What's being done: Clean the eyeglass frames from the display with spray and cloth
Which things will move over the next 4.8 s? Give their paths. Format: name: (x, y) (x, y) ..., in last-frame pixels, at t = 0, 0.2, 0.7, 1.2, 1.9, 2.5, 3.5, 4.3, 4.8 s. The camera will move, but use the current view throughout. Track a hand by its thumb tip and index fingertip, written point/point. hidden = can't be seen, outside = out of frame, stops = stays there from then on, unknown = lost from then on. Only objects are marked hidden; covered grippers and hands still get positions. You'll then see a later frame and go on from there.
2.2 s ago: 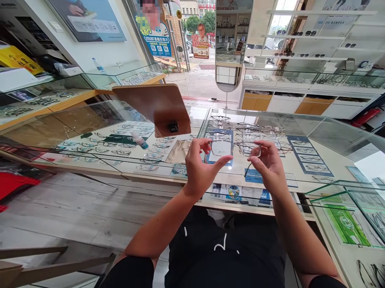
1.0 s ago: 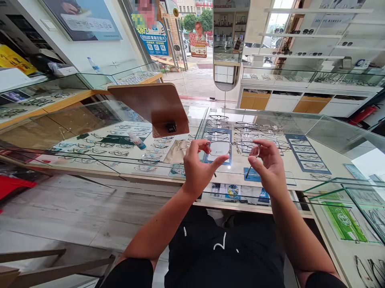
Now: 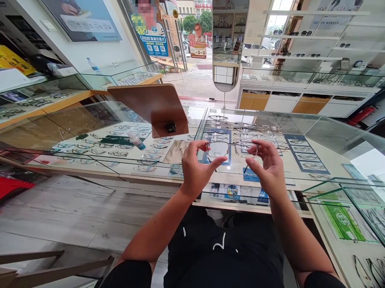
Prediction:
left hand: (227, 158)/(208, 145) (227, 157)/(207, 145) (228, 157)/(207, 146) (227, 154)/(212, 139) stops

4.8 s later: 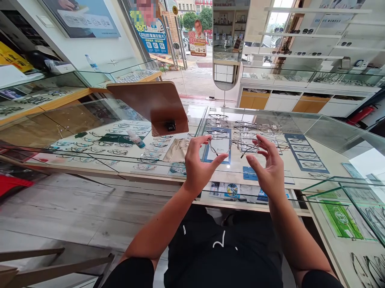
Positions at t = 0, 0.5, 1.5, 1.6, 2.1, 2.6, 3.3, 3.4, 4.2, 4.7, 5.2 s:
thin metal-rimmed eyeglasses: (232, 144) (232, 146) (230, 157) (230, 157) (229, 164) (227, 167) (226, 156) (227, 155) (220, 145) (217, 145) (215, 143)
left hand: (228, 155)/(211, 138) (226, 154)/(210, 138) (227, 163)/(212, 146) (226, 163)/(212, 145) (228, 170)/(222, 152) (228, 175)/(223, 155) (229, 169)/(230, 168) (230, 166)/(230, 166) (215, 147)/(214, 148) (213, 143)/(213, 145) (213, 140)/(212, 140)
right hand: (247, 157)/(256, 136) (246, 160)/(256, 140) (257, 158)/(245, 151) (256, 158)/(245, 151) (238, 169)/(236, 169) (237, 172)/(234, 175) (233, 165)/(231, 166) (233, 165)/(229, 164) (254, 159)/(252, 161) (258, 155)/(254, 160) (251, 159)/(254, 165)

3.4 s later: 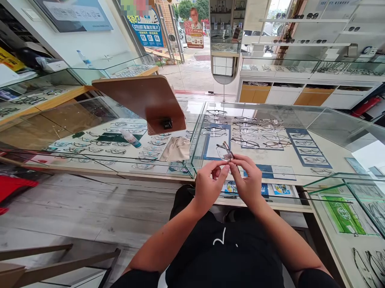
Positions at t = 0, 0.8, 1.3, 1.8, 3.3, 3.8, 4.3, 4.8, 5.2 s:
thin metal-rimmed eyeglasses: (226, 154) (219, 143) (216, 142) (214, 140) (211, 136) stops
dark round-rimmed eyeglasses: (246, 142) (246, 142) (246, 142) (246, 142) (236, 138) (238, 139) (238, 143) (239, 145) (240, 146)
left hand: (228, 166)/(229, 165) (213, 145)/(212, 146) (212, 140)/(211, 142) (211, 137)/(210, 137) (234, 140)/(232, 141) (236, 141)/(235, 143) (236, 145)/(233, 147) (236, 148)/(234, 150) (236, 148)/(235, 151)
right hand: (231, 164)/(228, 164) (254, 157)/(252, 159) (258, 153)/(254, 158) (251, 157)/(254, 162) (241, 141)/(245, 138) (243, 140)/(249, 139) (241, 145)/(245, 142) (239, 148)/(246, 146) (240, 148)/(250, 148)

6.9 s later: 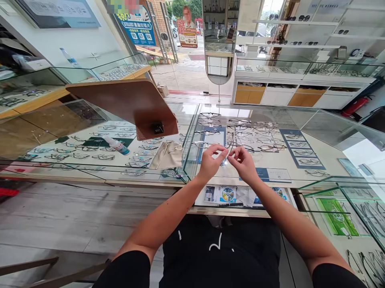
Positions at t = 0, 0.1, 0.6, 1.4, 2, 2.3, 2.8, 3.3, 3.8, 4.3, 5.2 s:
dark round-rimmed eyeglasses: (229, 152) (229, 152) (230, 151) (224, 149) (212, 143) (218, 144) (232, 150) (234, 148) (237, 149) (238, 146) (235, 151)
small spray bottle: (117, 145) (117, 145) (117, 145) (117, 145) (117, 145) (117, 145) (117, 145) (109, 148) (123, 145) (166, 156) (221, 150)
left hand: (227, 150)/(227, 153) (228, 151)/(228, 154) (229, 151)/(228, 154) (226, 149)/(224, 150) (214, 143)/(212, 144) (221, 147)/(220, 149) (227, 154)/(229, 152) (121, 146)/(97, 143) (129, 135)/(133, 141) (155, 133)/(170, 161) (229, 137)/(220, 158)
right hand: (228, 156)/(237, 158) (232, 155)/(240, 157) (231, 156)/(242, 158) (232, 154)/(245, 156) (234, 151)/(247, 156) (231, 157)/(234, 156) (230, 159)/(229, 151) (235, 154)/(235, 151) (237, 154)/(237, 152) (238, 152)/(238, 152) (236, 155)/(233, 158)

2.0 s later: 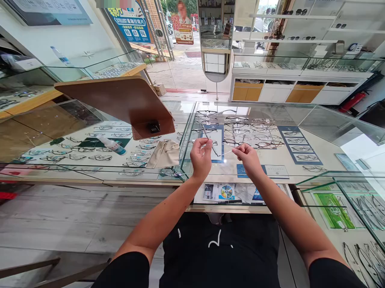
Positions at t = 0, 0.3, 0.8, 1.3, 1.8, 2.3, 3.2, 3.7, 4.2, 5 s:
dark round-rimmed eyeglasses: (208, 141) (214, 142) (228, 148) (231, 146) (234, 147) (235, 144) (231, 148) (231, 149) (234, 145) (235, 146)
small spray bottle: (112, 145) (112, 145) (112, 145) (102, 149) (115, 145) (156, 157) (217, 149) (217, 149) (219, 160) (114, 144)
left hand: (210, 141)/(209, 142) (218, 145)/(217, 147) (223, 151)/(226, 149) (117, 146)/(91, 144) (124, 135)/(128, 141) (149, 132)/(165, 161) (225, 135)/(217, 156) (226, 136)/(217, 156) (228, 150)/(216, 169) (131, 141)/(117, 137)
right hand: (231, 148)/(244, 153) (228, 154)/(231, 154) (227, 157)/(226, 148) (231, 152)/(232, 148) (234, 151)/(234, 149) (235, 150)/(234, 150) (233, 153)/(230, 155) (232, 153)/(229, 156) (238, 147)/(231, 147) (237, 149)/(232, 149)

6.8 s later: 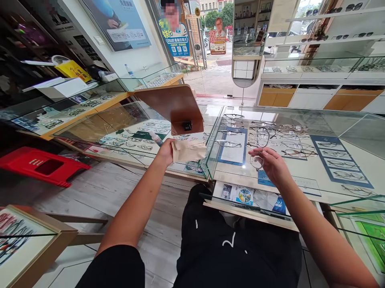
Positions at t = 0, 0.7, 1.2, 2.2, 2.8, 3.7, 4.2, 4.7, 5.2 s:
dark round-rimmed eyeglasses: (258, 148) (259, 148) (258, 150) (256, 155) (254, 154) (255, 157) stops
beige cleaning cloth: (188, 150) (210, 160) (213, 163) (245, 157) (243, 158) (249, 146) (253, 146) (265, 148) (264, 151)
left hand: (180, 139)/(183, 142) (205, 158)/(214, 141) (221, 152)/(213, 148) (252, 137)/(244, 143) (247, 145)/(237, 147) (257, 148)/(243, 142) (259, 147)/(255, 148) (262, 149)/(256, 151) (257, 141)/(253, 151)
right hand: (261, 151)/(255, 152) (262, 151)/(256, 151) (261, 152)/(255, 153) (258, 158)/(251, 159) (256, 156)/(248, 158) (257, 157)/(248, 161) (259, 159)/(250, 163) (257, 159)/(250, 164) (256, 161)/(247, 165)

